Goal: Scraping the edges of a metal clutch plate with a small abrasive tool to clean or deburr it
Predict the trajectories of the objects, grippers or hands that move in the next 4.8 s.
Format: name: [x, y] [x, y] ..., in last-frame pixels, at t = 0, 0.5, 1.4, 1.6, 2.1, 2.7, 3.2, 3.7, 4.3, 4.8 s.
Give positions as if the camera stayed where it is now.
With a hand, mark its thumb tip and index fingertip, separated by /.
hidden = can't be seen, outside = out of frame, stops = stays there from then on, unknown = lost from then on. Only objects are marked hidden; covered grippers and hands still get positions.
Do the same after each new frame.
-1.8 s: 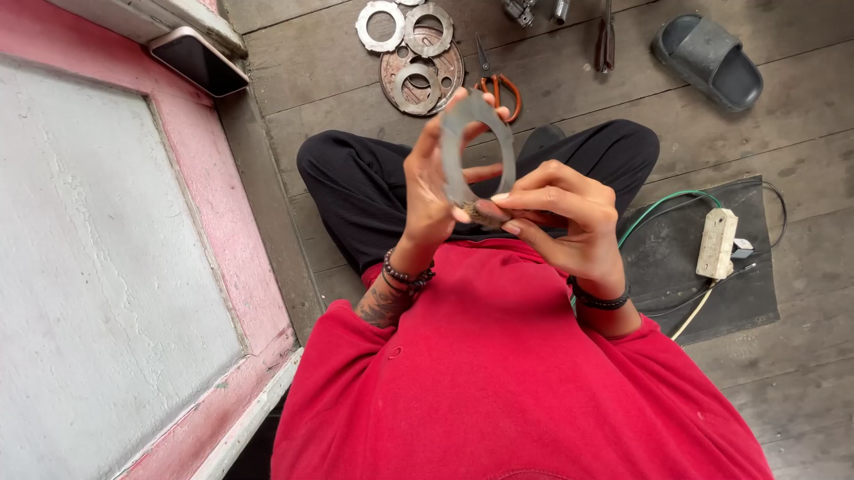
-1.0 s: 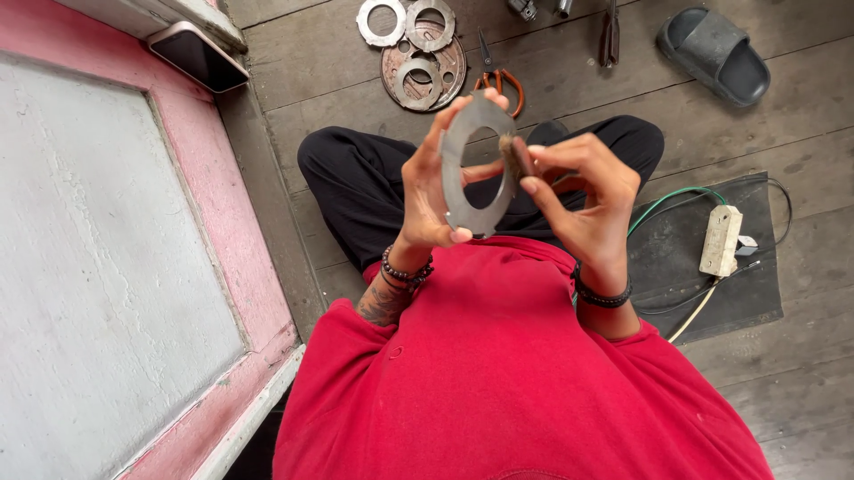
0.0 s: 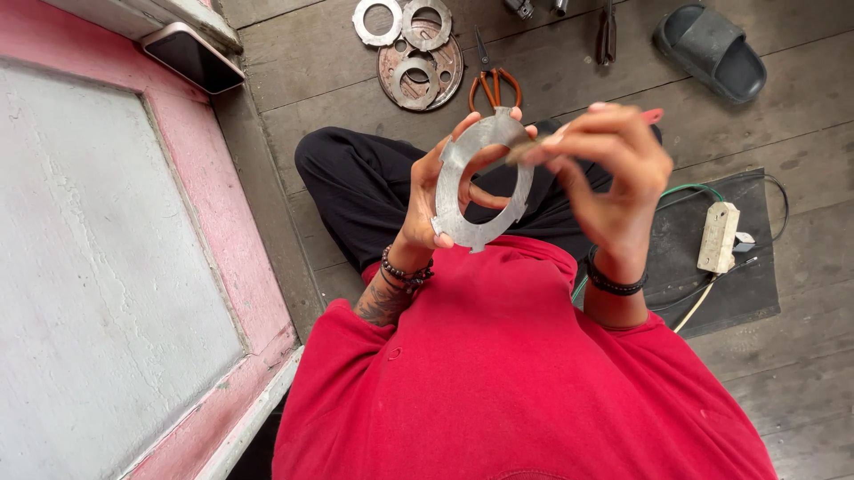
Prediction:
metal clutch plate ring: [484, 180] [498, 195] [506, 216] [505, 201] [498, 179] [501, 184] [502, 181] [511, 181] [504, 183] [490, 166]
small wire brush with red handle: [547, 149] [575, 138] [563, 155] [576, 122] [512, 148] [513, 167] [504, 177] [532, 121] [521, 139] [503, 153]
left hand: [446, 252]/[475, 119] [454, 240]/[500, 164] [456, 246]/[531, 216] [459, 233]/[535, 170] [470, 221]/[510, 132] [464, 211]/[517, 152] [467, 204]/[524, 163] [483, 215]/[527, 143] [491, 233]/[526, 131] [470, 216]/[511, 122]
right hand: [543, 151]/[545, 143] [559, 147]/[566, 142] [553, 156]/[548, 160] [568, 126]/[564, 132] [511, 169]/[526, 133] [512, 167]/[508, 168] [504, 187]/[500, 184] [524, 141]/[546, 105] [512, 156]/[538, 121] [494, 169]/[508, 142]

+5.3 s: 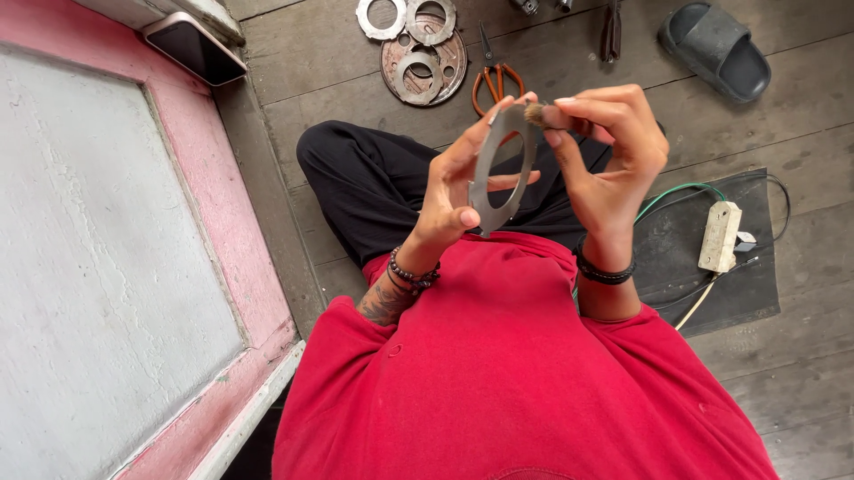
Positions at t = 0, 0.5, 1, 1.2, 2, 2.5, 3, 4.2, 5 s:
metal clutch plate ring: [504, 168] [510, 182] [503, 182] [503, 184] [485, 152] [468, 146] [458, 149] [456, 168] [469, 171]
small wire brush with red handle: [555, 119] [539, 137] [509, 170] [508, 167] [484, 178] [489, 198] [507, 182] [497, 163] [522, 144]
left hand: [480, 220]/[509, 102] [477, 227]/[528, 149] [472, 199]/[531, 156] [476, 198]/[525, 147] [479, 193]/[477, 88] [464, 193]/[449, 79] [431, 178]/[446, 81] [466, 230]/[430, 119] [428, 219]/[457, 99]
right hand: [546, 131]/[563, 105] [534, 146]/[543, 126] [508, 162]/[510, 161] [515, 166]/[515, 158] [488, 196]/[490, 172] [496, 207]/[497, 187] [519, 195]/[519, 173] [505, 184]/[504, 153] [527, 153]/[528, 133]

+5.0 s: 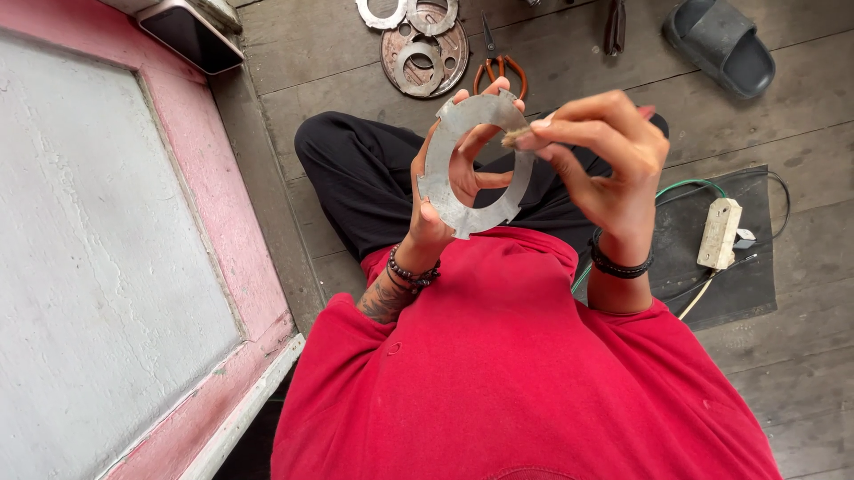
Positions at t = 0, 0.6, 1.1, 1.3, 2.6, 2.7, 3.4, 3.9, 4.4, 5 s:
metal clutch plate ring: [476, 164] [488, 176] [498, 172] [496, 175] [501, 171] [509, 175] [499, 169] [500, 166] [511, 189] [507, 184]
small wire brush with red handle: [531, 137] [556, 126] [537, 112] [511, 151] [518, 137] [528, 128] [525, 131] [508, 158] [544, 151] [544, 145]
left hand: [433, 213]/[465, 89] [439, 211]/[493, 101] [453, 216]/[496, 115] [447, 205]/[510, 104] [469, 219]/[520, 108] [484, 222]/[529, 115] [462, 213]/[519, 111] [463, 209]/[529, 110] [466, 194]/[545, 151] [465, 215]/[540, 140]
right hand: [535, 147]/[538, 126] [546, 136]/[548, 120] [545, 124]/[544, 97] [517, 156]/[511, 144] [514, 154]/[530, 129] [517, 141]/[539, 112] [524, 146]/[530, 110] [508, 176]/[511, 161] [541, 152]/[538, 149] [547, 143]/[541, 134]

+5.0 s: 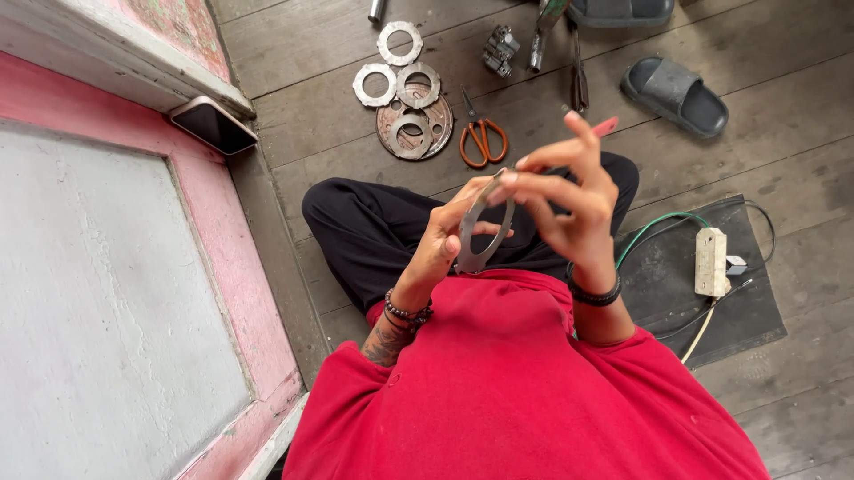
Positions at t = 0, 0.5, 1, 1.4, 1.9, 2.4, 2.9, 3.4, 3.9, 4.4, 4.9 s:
metal clutch plate ring: [484, 223] [478, 223] [487, 223] [488, 223] [488, 223] [485, 223] [482, 223] [481, 229] [462, 212] [470, 206] [469, 217]
small wire brush with red handle: [510, 187] [486, 218] [517, 184] [503, 212] [503, 210] [505, 193] [493, 200] [504, 189] [478, 186] [496, 192] [511, 201]
left hand: [449, 250]/[510, 186] [446, 253]/[511, 210] [459, 265]/[509, 177] [468, 263]/[510, 174] [469, 263]/[509, 173] [468, 267]/[504, 171] [472, 266]/[506, 162] [468, 285]/[495, 174] [446, 248]/[467, 153] [440, 228]/[480, 157] [421, 227]/[473, 192]
right hand: [511, 185]/[506, 178] [491, 208]/[485, 206] [516, 185]/[514, 171] [503, 210]/[500, 200] [501, 211]/[500, 201] [501, 202]/[505, 186] [489, 209]/[495, 189] [500, 198]/[505, 180] [485, 192]/[481, 170] [516, 193]/[496, 174] [519, 205]/[522, 210]

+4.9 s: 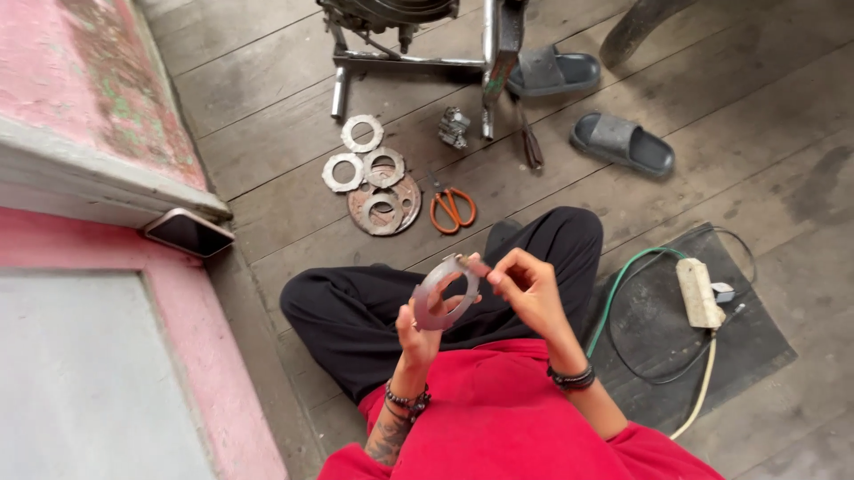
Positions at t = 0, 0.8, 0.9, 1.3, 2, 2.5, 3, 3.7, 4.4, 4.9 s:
metal clutch plate ring: [446, 292] [454, 303] [451, 305] [440, 299] [453, 300] [456, 306] [458, 312] stops
small wire brush with red handle: [482, 271] [482, 276] [480, 277] [455, 282] [473, 278] [467, 305] [464, 327] [476, 305] [479, 289] [484, 302]
left hand: [402, 307]/[445, 269] [423, 340]/[471, 269] [418, 342]/[469, 269] [433, 327]/[448, 264] [462, 350]/[461, 266] [454, 370]/[472, 279] [454, 371]/[470, 281] [448, 372]/[467, 273] [451, 366]/[473, 286] [451, 372]/[475, 284]
right hand: [490, 274]/[494, 278] [485, 276]/[490, 288] [482, 277]/[488, 288] [484, 299]/[467, 288] [491, 298]/[480, 286] [485, 319]/[481, 313] [480, 333]/[477, 328] [493, 319]/[487, 313] [495, 309]/[488, 304] [501, 317]/[494, 312]

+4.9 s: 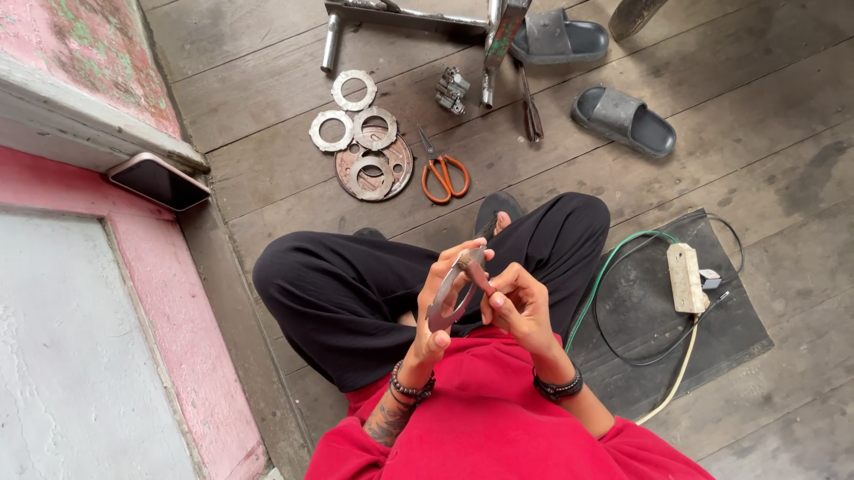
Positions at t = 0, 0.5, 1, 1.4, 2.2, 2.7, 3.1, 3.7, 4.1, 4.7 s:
small wire brush with red handle: [479, 277] [463, 290] [472, 266] [470, 264] [459, 288] [485, 249] [467, 279] [481, 263] [461, 295] [492, 257]
left hand: [444, 350]/[475, 259] [449, 341]/[478, 259] [448, 341]/[472, 263] [451, 341]/[471, 262] [451, 335]/[469, 244] [458, 341]/[468, 247] [457, 342]/[472, 257] [467, 347]/[470, 247] [463, 344]/[478, 257] [469, 349]/[473, 252]
right hand: [495, 294]/[488, 287] [478, 303]/[473, 298] [489, 287]/[482, 282] [484, 285]/[479, 281] [480, 295]/[473, 292] [500, 271]/[493, 267] [480, 294]/[473, 291] [496, 281]/[490, 277] [480, 304]/[474, 301] [506, 276]/[497, 272]

